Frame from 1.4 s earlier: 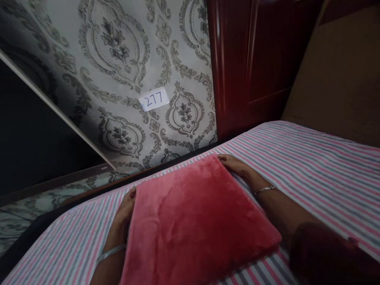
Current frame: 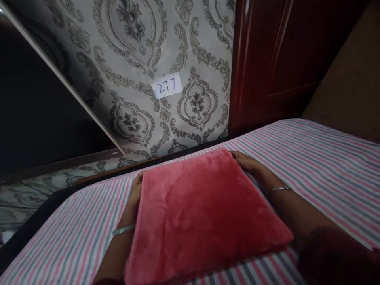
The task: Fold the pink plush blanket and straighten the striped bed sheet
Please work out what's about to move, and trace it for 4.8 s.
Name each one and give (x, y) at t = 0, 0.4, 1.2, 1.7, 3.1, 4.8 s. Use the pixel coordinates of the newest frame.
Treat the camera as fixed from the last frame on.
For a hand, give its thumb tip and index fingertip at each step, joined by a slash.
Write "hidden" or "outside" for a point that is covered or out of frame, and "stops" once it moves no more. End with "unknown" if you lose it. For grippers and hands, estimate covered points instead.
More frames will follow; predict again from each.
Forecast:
left hand: (155, 176)/(151, 176) (154, 177)/(150, 177) (149, 184)/(143, 180) (153, 215)/(146, 208) (153, 222)/(146, 204) unknown
right hand: (223, 165)/(221, 161) (226, 161)/(225, 159) (236, 178)/(230, 172) (237, 179)/(238, 178) (237, 184)/(233, 173) (273, 232)/(266, 197)

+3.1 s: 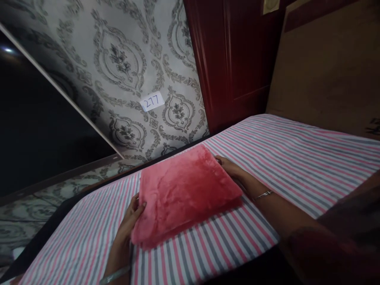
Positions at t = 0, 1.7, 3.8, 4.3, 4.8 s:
right hand: (209, 168)/(208, 161) (228, 193)/(228, 174) unknown

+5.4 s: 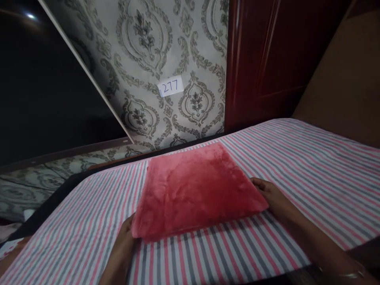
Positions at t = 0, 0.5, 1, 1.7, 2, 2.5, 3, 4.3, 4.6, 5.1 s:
pink plush blanket: (192, 188) (196, 192) (198, 191) (200, 189) (199, 189) (199, 187) (197, 187) (194, 158) (207, 195) (200, 202)
left hand: (152, 219)/(150, 215) (181, 168)/(176, 155) (180, 167)/(170, 160) (177, 165)/(168, 161) (171, 165)/(163, 162) (170, 164)/(163, 163) (193, 222)/(189, 195) (109, 180)/(118, 161) (141, 157)/(145, 153) (191, 173)/(187, 161)
right hand: (244, 189)/(242, 189) (198, 156)/(197, 143) (204, 158)/(204, 152) (204, 158)/(203, 153) (204, 158)/(204, 152) (203, 156)/(204, 151) (205, 206)/(195, 188) (263, 138)/(249, 122) unknown

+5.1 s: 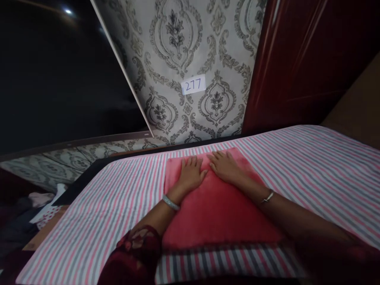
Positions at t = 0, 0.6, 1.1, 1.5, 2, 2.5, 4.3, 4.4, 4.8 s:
pink plush blanket: (213, 198) (213, 197) (213, 194) (212, 194) (211, 195) (214, 195) (213, 185) (212, 187) (213, 189)
left hand: (206, 170)/(202, 158) (206, 172)/(199, 161) (186, 168)/(181, 160) (172, 173)/(166, 166) (171, 182)/(161, 177) (167, 197)/(160, 181) (173, 166)/(173, 172) (173, 160)/(170, 160) (198, 165)/(190, 156)
right hand: (211, 162)/(207, 155) (212, 167)/(209, 158) (226, 163)/(225, 156) (242, 166)/(241, 157) (250, 174)/(249, 167) (268, 189)/(263, 172) (247, 158)/(244, 162) (246, 153)/(245, 151) (215, 161)/(217, 154)

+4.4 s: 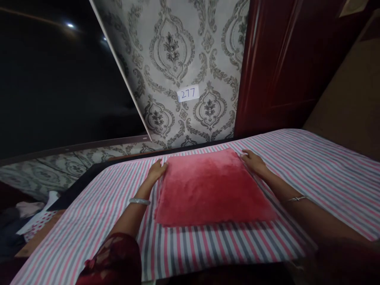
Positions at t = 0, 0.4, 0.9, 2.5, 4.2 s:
left hand: (170, 162)/(168, 162) (194, 166)/(187, 158) (195, 166)/(186, 159) (172, 180)/(168, 175) unknown
right hand: (237, 154)/(237, 153) (209, 161)/(212, 155) (211, 163)/(213, 157) unknown

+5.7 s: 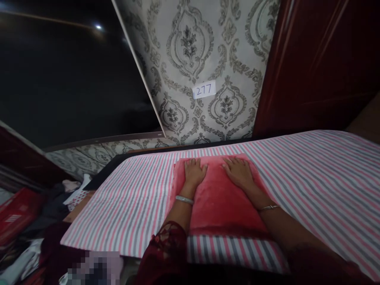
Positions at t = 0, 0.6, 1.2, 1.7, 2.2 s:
pink plush blanket: (220, 193) (213, 191) (214, 190) (218, 192) (245, 216)
left hand: (206, 164)/(199, 159) (193, 161)/(188, 160) (175, 186)/(171, 181) (181, 188)/(174, 181) (220, 245)/(208, 214)
right hand: (224, 165)/(224, 159) (224, 163)/(224, 158) (261, 189)/(263, 177) (260, 193)/(258, 178) (336, 199)/(331, 198)

